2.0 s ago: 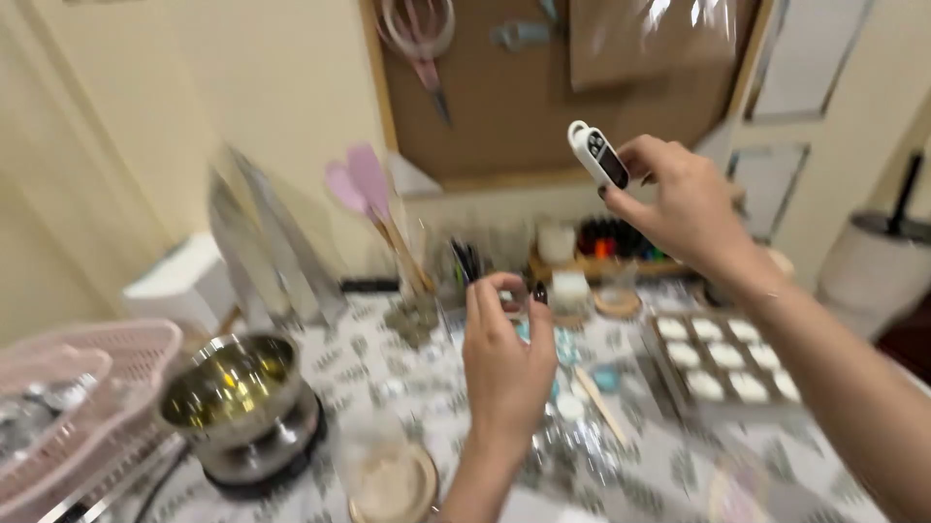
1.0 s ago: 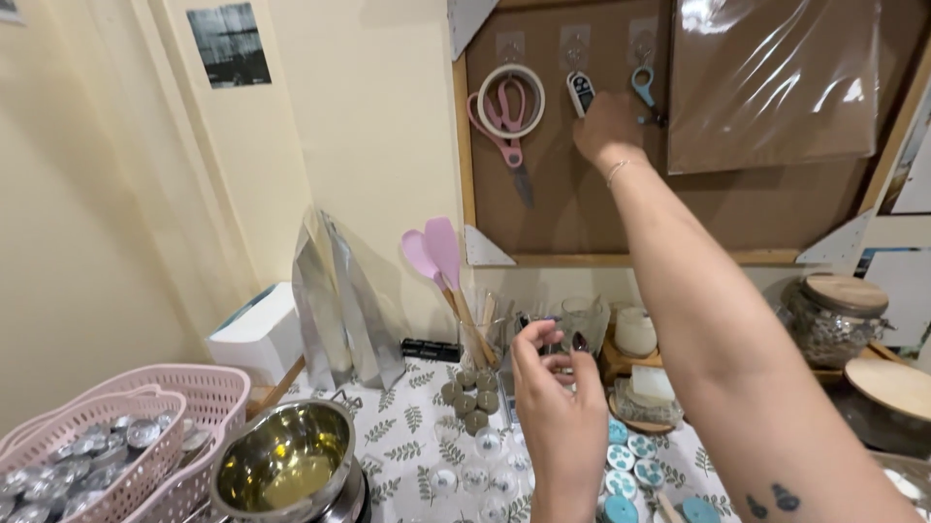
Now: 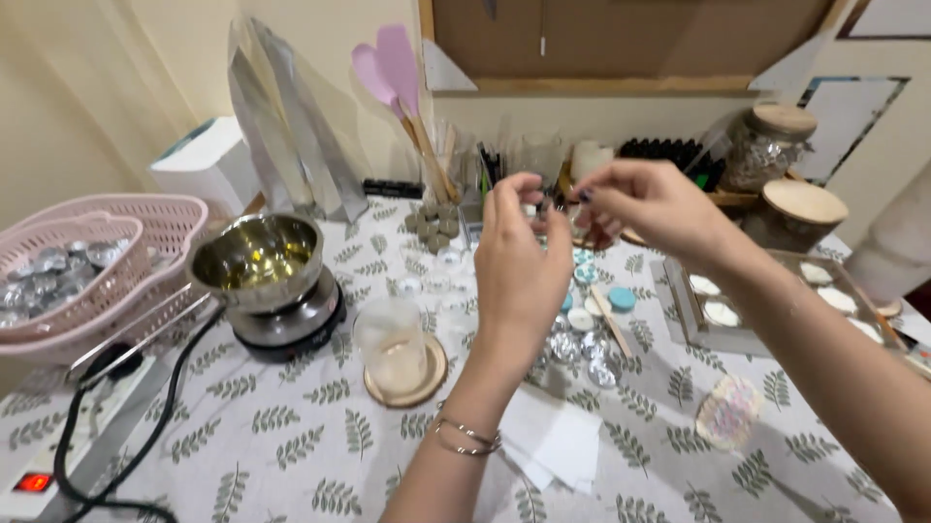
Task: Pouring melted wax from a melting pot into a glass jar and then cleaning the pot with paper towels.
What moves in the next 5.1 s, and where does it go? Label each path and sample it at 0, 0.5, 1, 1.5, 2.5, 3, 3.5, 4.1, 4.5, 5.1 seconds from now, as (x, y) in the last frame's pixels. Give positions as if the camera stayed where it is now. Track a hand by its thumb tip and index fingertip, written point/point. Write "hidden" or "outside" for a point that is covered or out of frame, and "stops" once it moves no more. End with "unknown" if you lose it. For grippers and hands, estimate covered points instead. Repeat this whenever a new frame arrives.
clear pouring beaker: (391, 346) (391, 346) (391, 346) (391, 346) (405, 338) (400, 337) (371, 343) (356, 345) stops
round wood slice coaster: (406, 372) (406, 372) (406, 372) (406, 372) (406, 372) (395, 372) (371, 377) (356, 377) stops
left hand: (553, 211)/(531, 182) (461, 458)/(446, 411) (346, 452)/(334, 419) (291, 439)/(250, 405) (132, 318)/(163, 350) (141, 353)/(134, 394) (152, 366)/(144, 397) (174, 378)/(140, 427) (178, 381)/(155, 416) (184, 382)/(162, 416)
right hand: (594, 198)/(578, 197) (554, 357)/(532, 363) (489, 377)/(469, 372) (478, 392)/(477, 356) (409, 390)/(419, 311) (416, 405)/(428, 337) (388, 413)/(403, 318) (377, 413)/(393, 320) (408, 407)/(426, 320) (437, 384)/(452, 306)

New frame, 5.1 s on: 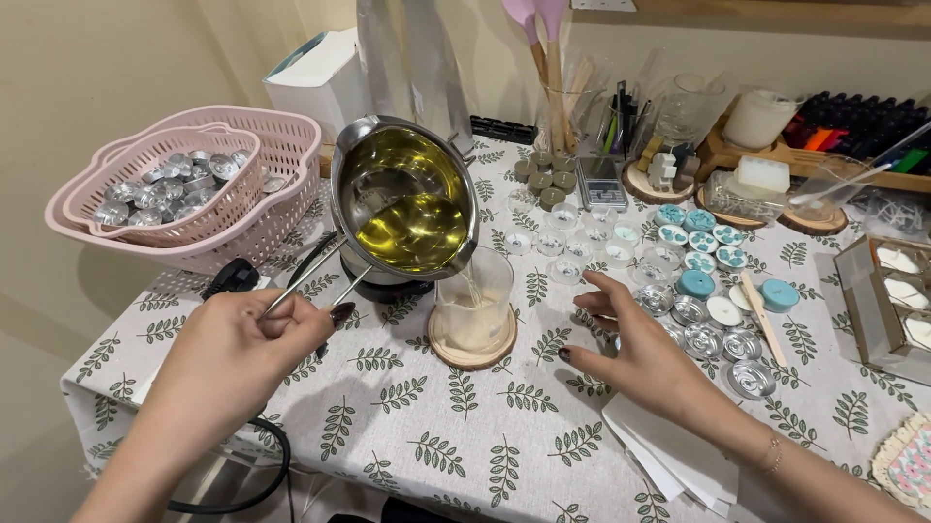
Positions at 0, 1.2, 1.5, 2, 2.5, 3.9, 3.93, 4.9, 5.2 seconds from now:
steel melting pot with wire handle: (404, 199) (406, 192) (410, 191) (417, 193) (424, 194) (453, 202) (453, 203) (458, 208) (458, 211)
left hand: (331, 317)/(309, 346) (334, 315)/(307, 341) (335, 316)/(306, 340) (339, 324)/(312, 342) (346, 327)/(315, 336) (351, 337)/(316, 342) (351, 336)/(315, 340) (344, 328)/(309, 334) (346, 326)/(313, 330)
right hand: (563, 354)/(583, 272) (569, 357)/(580, 276) (569, 358)/(579, 279) (567, 358)/(576, 280) (569, 359)/(575, 281) (611, 385)/(602, 348) (616, 388)/(607, 353) (621, 385)/(619, 345) (621, 379)/(623, 342)

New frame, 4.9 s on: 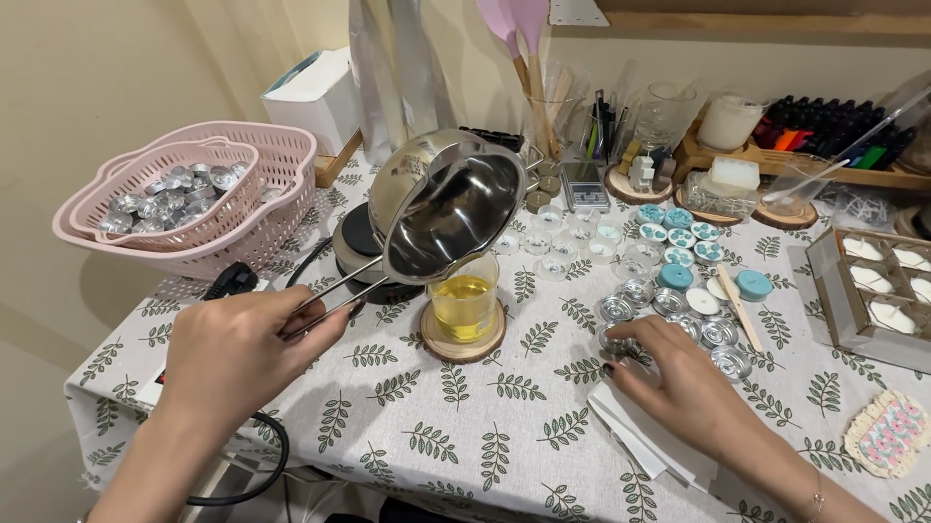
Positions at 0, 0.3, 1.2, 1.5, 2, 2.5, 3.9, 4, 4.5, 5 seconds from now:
steel melting pot with wire handle: (448, 205) (448, 208) (447, 210) (453, 208) (446, 207) (439, 202) (436, 205) (437, 206) (434, 200) (424, 192)
white paper towel: (644, 434) (644, 434) (644, 434) (644, 434) (644, 434) (644, 434) (636, 410) (634, 403) (642, 373) (584, 329)
right hand: (606, 371)/(605, 334) (607, 366)/(608, 332) (605, 333)/(591, 314) (602, 336)/(590, 316) (603, 338)/(593, 318) (624, 362)/(619, 340) (637, 447)/(644, 387) (646, 434)/(644, 392) (679, 380)/(672, 334) (625, 313)/(618, 327)

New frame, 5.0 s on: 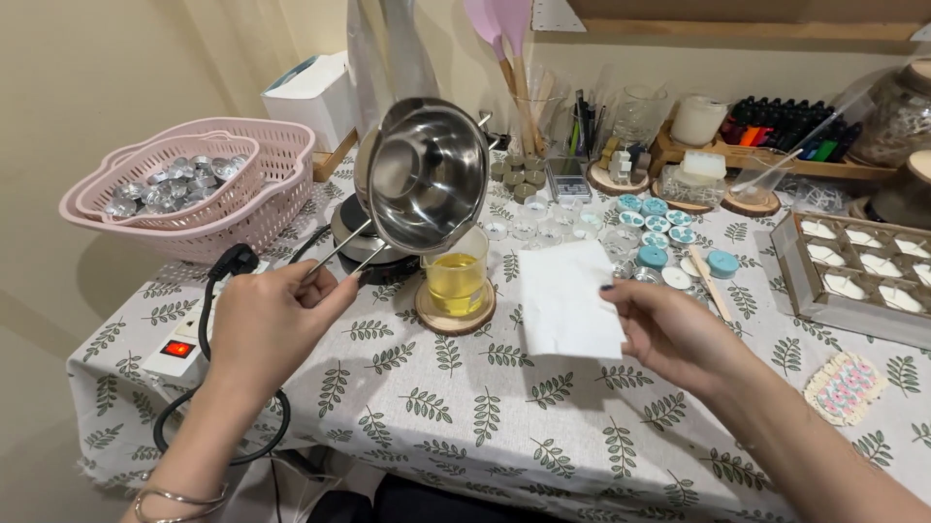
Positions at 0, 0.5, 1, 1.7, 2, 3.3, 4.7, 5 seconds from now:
steel melting pot with wire handle: (425, 176) (435, 138) (414, 125) (762, 244) (882, 337) (747, 332) (801, 372) (842, 336)
white paper towel: (570, 299) (497, 236) (524, 223) (896, 318) outside outside outside outside
left hand: (352, 281)/(323, 300) (358, 269)/(351, 289) (359, 266)/(359, 301) (701, 392)/(696, 380) (800, 497)/(800, 480) (693, 464)/(696, 489) (754, 504)/outside (789, 470)/(788, 496)
right hand: (608, 289)/(602, 304) (541, 221)/(524, 225) (562, 226)/(542, 210) (919, 335)/(878, 285) outside outside outside outside

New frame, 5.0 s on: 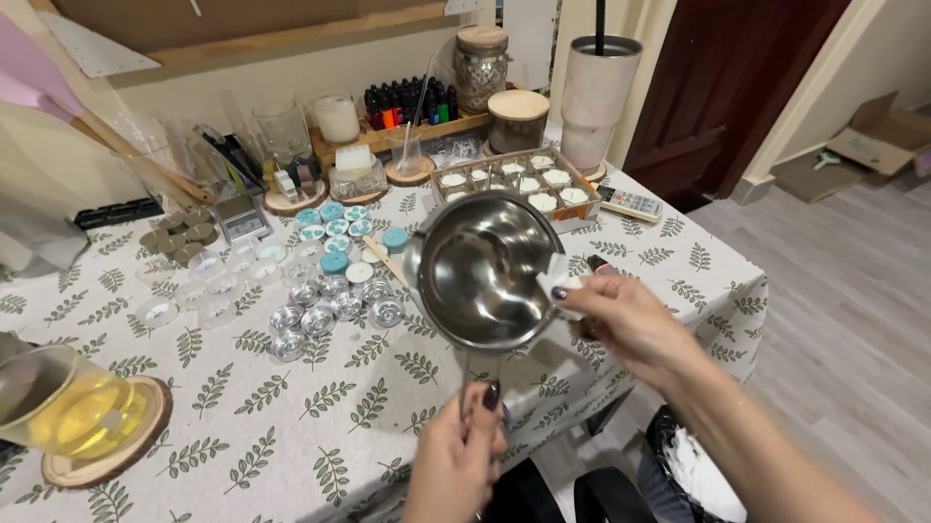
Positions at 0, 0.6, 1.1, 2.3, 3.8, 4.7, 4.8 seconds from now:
steel melting pot with wire handle: (487, 272) (464, 216) (440, 238) (417, 256) (392, 252) (576, 272) (632, 299)
white paper towel: (559, 285) (532, 238) (503, 258) (480, 225) (440, 304) (773, 414) (747, 436)
left hand: (492, 399)/(505, 415) (474, 343)/(486, 354) (464, 362)/(477, 368) (411, 397)/(420, 400) (432, 377)/(438, 371) (502, 350)/(527, 425) (558, 368)/(574, 438)
right hand: (561, 299)/(570, 309) (540, 247)/(535, 260) (507, 270)/(505, 284) (487, 241)/(494, 248) (440, 314)/(436, 329) (785, 435)/(773, 430) (757, 454)/(750, 448)

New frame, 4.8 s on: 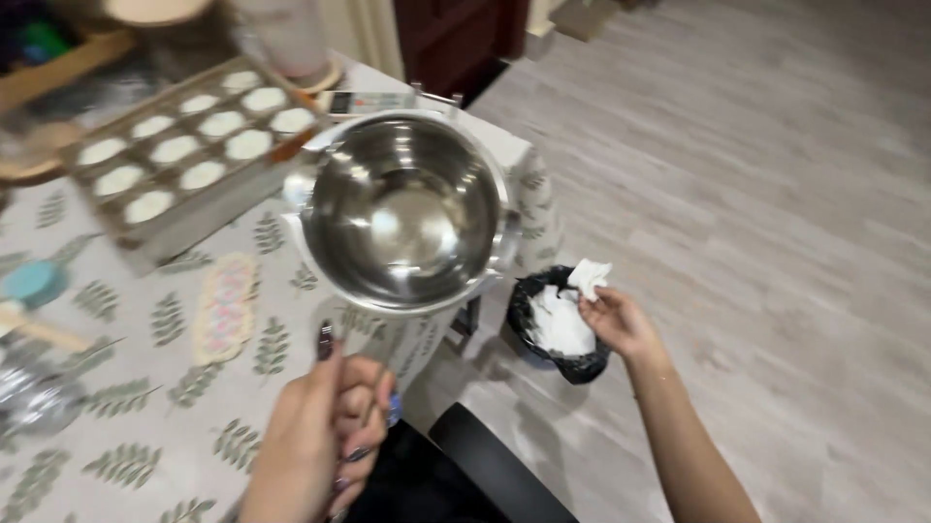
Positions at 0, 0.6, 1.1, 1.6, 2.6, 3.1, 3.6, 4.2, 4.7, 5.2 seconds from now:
right hand: (599, 289)/(593, 286) (617, 282)/(614, 286) outside unknown

